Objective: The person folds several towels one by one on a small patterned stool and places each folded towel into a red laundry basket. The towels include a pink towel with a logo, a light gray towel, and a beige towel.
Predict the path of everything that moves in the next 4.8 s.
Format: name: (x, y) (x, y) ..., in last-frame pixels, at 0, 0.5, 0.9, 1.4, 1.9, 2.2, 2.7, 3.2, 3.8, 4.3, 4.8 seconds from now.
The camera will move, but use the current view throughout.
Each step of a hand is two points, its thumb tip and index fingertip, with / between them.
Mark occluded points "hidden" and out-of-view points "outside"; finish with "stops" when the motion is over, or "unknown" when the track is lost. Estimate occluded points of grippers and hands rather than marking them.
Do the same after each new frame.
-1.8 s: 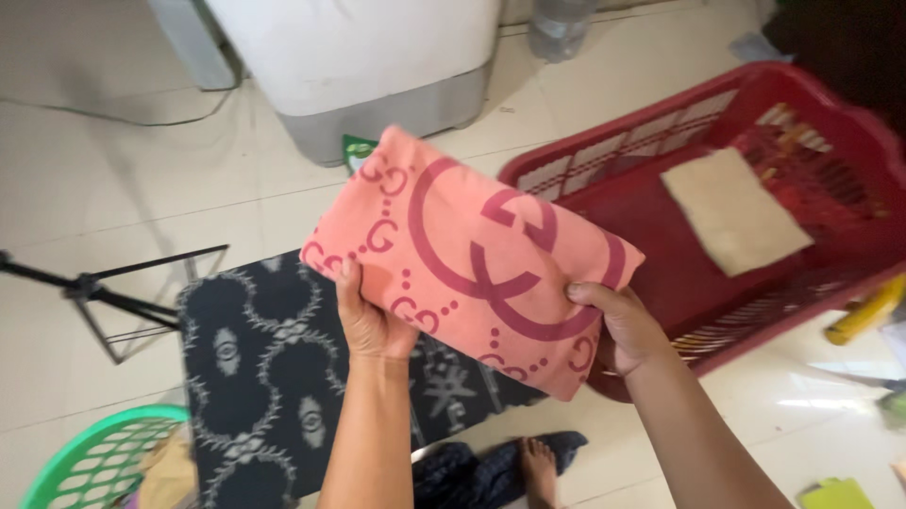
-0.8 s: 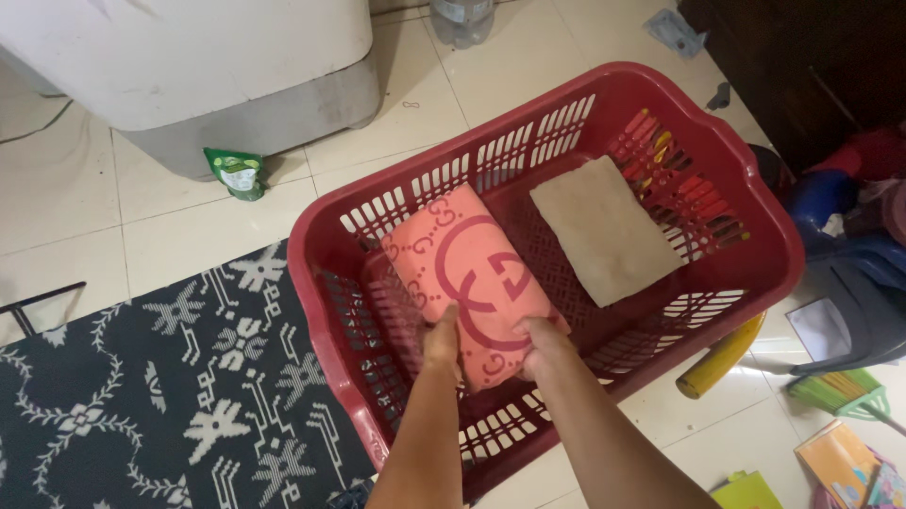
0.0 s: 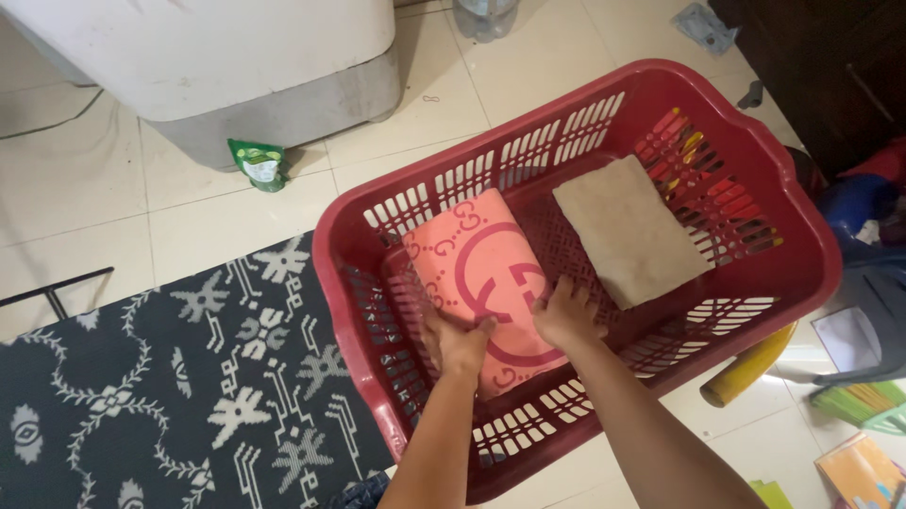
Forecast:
pink towel with logo: (488, 288) (478, 308) stops
left hand: (490, 322)/(420, 305) (337, 310)/(318, 272) (38, 440)/(51, 394) outside outside outside outside outside outside outside unknown
right hand: (536, 302)/(565, 280) (443, 282)/(458, 253) (150, 389)/(156, 357) outside outside outside outside outside outside outside outside

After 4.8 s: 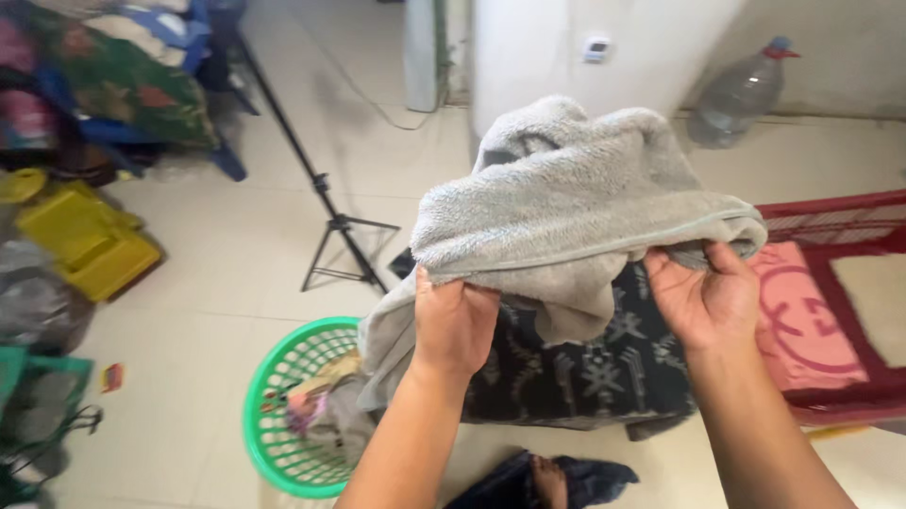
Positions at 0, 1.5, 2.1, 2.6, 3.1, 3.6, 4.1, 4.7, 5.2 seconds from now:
light gray towel with blue trim: (559, 219) (518, 290) (507, 296) (505, 296) (526, 285) (551, 199) (560, 251) (566, 240) (571, 237)
left hand: (464, 248)/(468, 214) (496, 288)/(513, 285) (453, 289)/(477, 288) (467, 309)/(465, 307) (453, 250)/(460, 246) (455, 218)/(460, 218) (574, 306)/(560, 319) (622, 313)/(610, 302) (598, 301)/(597, 288)
right hand: (715, 232)/(696, 204) (616, 300)/(600, 297) (615, 273)/(599, 276) (618, 267)/(601, 272) (612, 246)/(595, 248) (676, 217)/(661, 208) (572, 335)/(559, 289) (606, 321)/(586, 287) (640, 295)/(645, 296)

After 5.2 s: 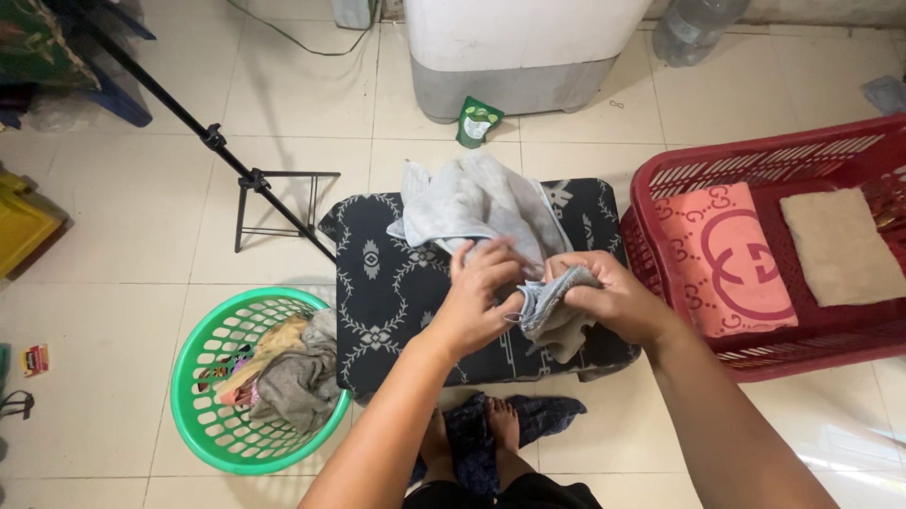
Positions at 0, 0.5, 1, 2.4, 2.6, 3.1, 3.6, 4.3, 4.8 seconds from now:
light gray towel with blue trim: (488, 226) (495, 230) (489, 229) (518, 255) (550, 255) (559, 274) (594, 281) (544, 295) (525, 311)
left hand: (519, 300)/(519, 285) (523, 310)/(525, 288) (498, 303)/(508, 291) (497, 263)/(481, 240) (494, 251)/(483, 233) (497, 191)/(503, 161) (553, 240)/(562, 212) (503, 264)/(489, 233) (500, 289)/(498, 268)
right hand: (563, 297)/(569, 297) (570, 290)/(588, 285) (539, 302)/(533, 279) (559, 276)/(555, 247) (606, 249)/(591, 222) (584, 253)/(595, 178) (609, 174)/(609, 150) (541, 244)/(537, 225) (535, 289)/(524, 257)

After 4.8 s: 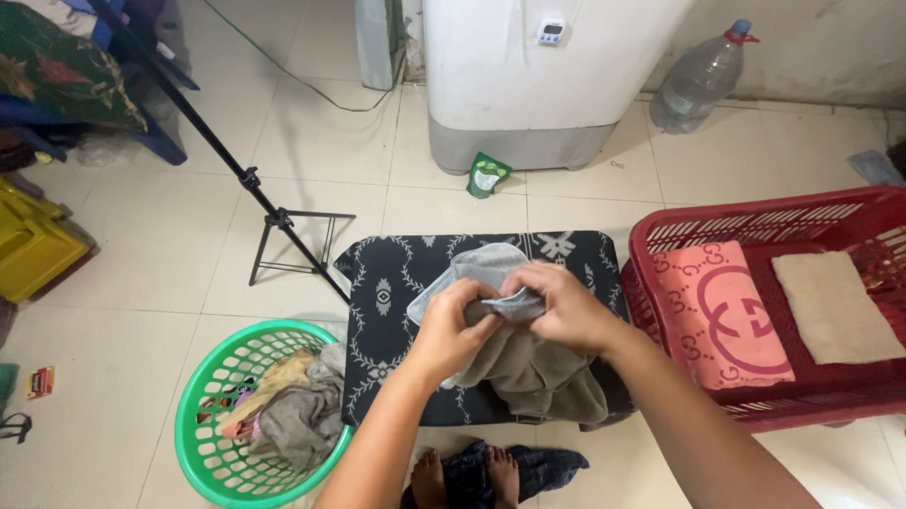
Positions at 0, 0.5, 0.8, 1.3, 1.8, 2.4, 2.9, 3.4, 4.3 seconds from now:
light gray towel with blue trim: (517, 339) (513, 331) (526, 326) (527, 341) (519, 345) (524, 331) (522, 322) (516, 323) (514, 333)
left hand: (495, 319)/(493, 300) (420, 288)/(415, 283) (444, 318)/(465, 299) (504, 312)/(508, 296) (486, 284)/(476, 281) (473, 318)/(469, 293) (457, 311)/(458, 295) (435, 285)/(436, 274) (492, 284)/(481, 266)
right hand: (526, 320)/(516, 290) (547, 295)/(552, 285) (555, 233)/(554, 227) (512, 251)/(500, 242) (501, 294)/(494, 267) (553, 272)/(535, 261) (562, 254)/(540, 245) (566, 261)/(549, 235) (524, 271)/(497, 253)

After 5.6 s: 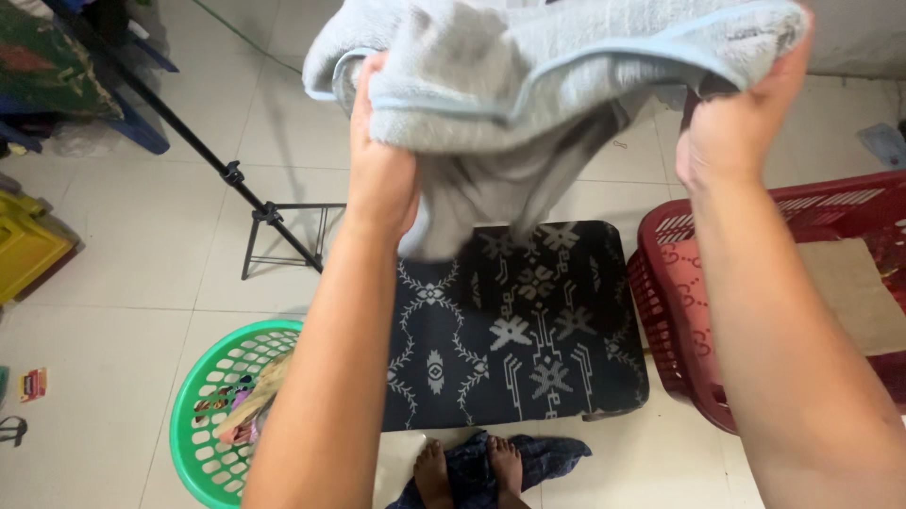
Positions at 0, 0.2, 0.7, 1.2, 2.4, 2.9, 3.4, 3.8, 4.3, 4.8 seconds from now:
light gray towel with blue trim: (517, 99) (500, 189) (471, 305) (461, 295) (457, 288) (466, 290) (468, 226) (467, 303) (458, 281) (460, 297)
left hand: (404, 100)/(406, 74) (431, 239)/(432, 211) (394, 389)/(405, 370) (395, 393)/(384, 408) (422, 321)/(399, 323) (392, 324)/(391, 329) (325, 286)/(314, 280) (342, 355)/(324, 347) (321, 338)/(300, 329) (409, 345)/(395, 332)
right hand: (718, 43)/(745, 6) (648, 197)/(646, 172) (590, 343)/(576, 331) (509, 360)/(493, 353) (503, 353)/(494, 346) (545, 338)/(536, 327) (631, 274)/(621, 271) (581, 310)/(583, 310) (617, 329)/(613, 332) (516, 339)/(496, 337)

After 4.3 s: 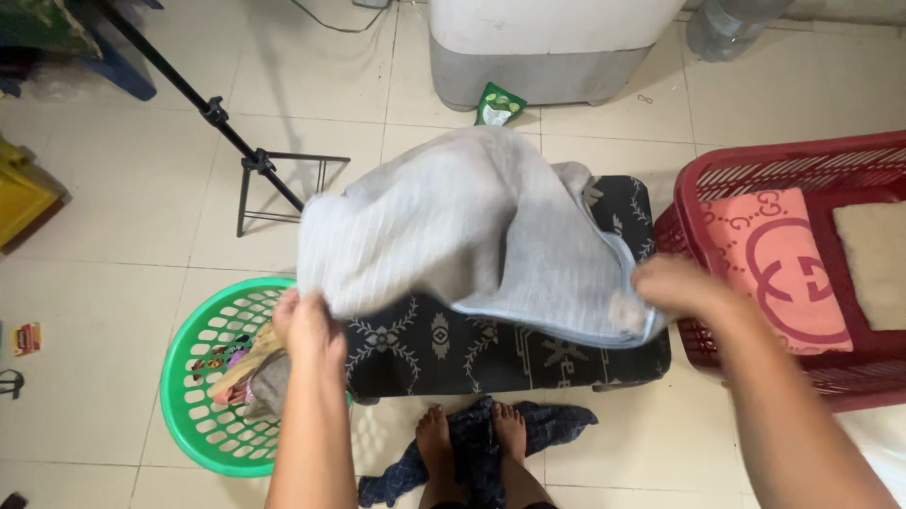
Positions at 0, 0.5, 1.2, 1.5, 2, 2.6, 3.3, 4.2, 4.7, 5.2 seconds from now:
light gray towel with blue trim: (474, 233) (476, 251) (475, 233) (474, 241) (462, 223) (523, 139) (515, 93) (504, 195) (495, 279) (495, 285)
left hand: (319, 294)/(296, 284) (418, 305)/(402, 290) (486, 309)/(486, 288) (464, 292)/(457, 280) (467, 306)/(448, 288) (401, 182)/(402, 170) (404, 50)/(376, 2) (385, 176)/(385, 146) (398, 384)/(407, 347) (426, 397)/(427, 385)
right hand: (653, 292)/(648, 294) (539, 300)/(517, 298) (506, 295)/(482, 275) (501, 291)/(496, 282) (487, 245)/(472, 224) (637, 72)/(653, 55) (649, 63)/(651, 36) (644, 174)/(653, 170) (622, 351)/(625, 353) (603, 365)/(608, 361)

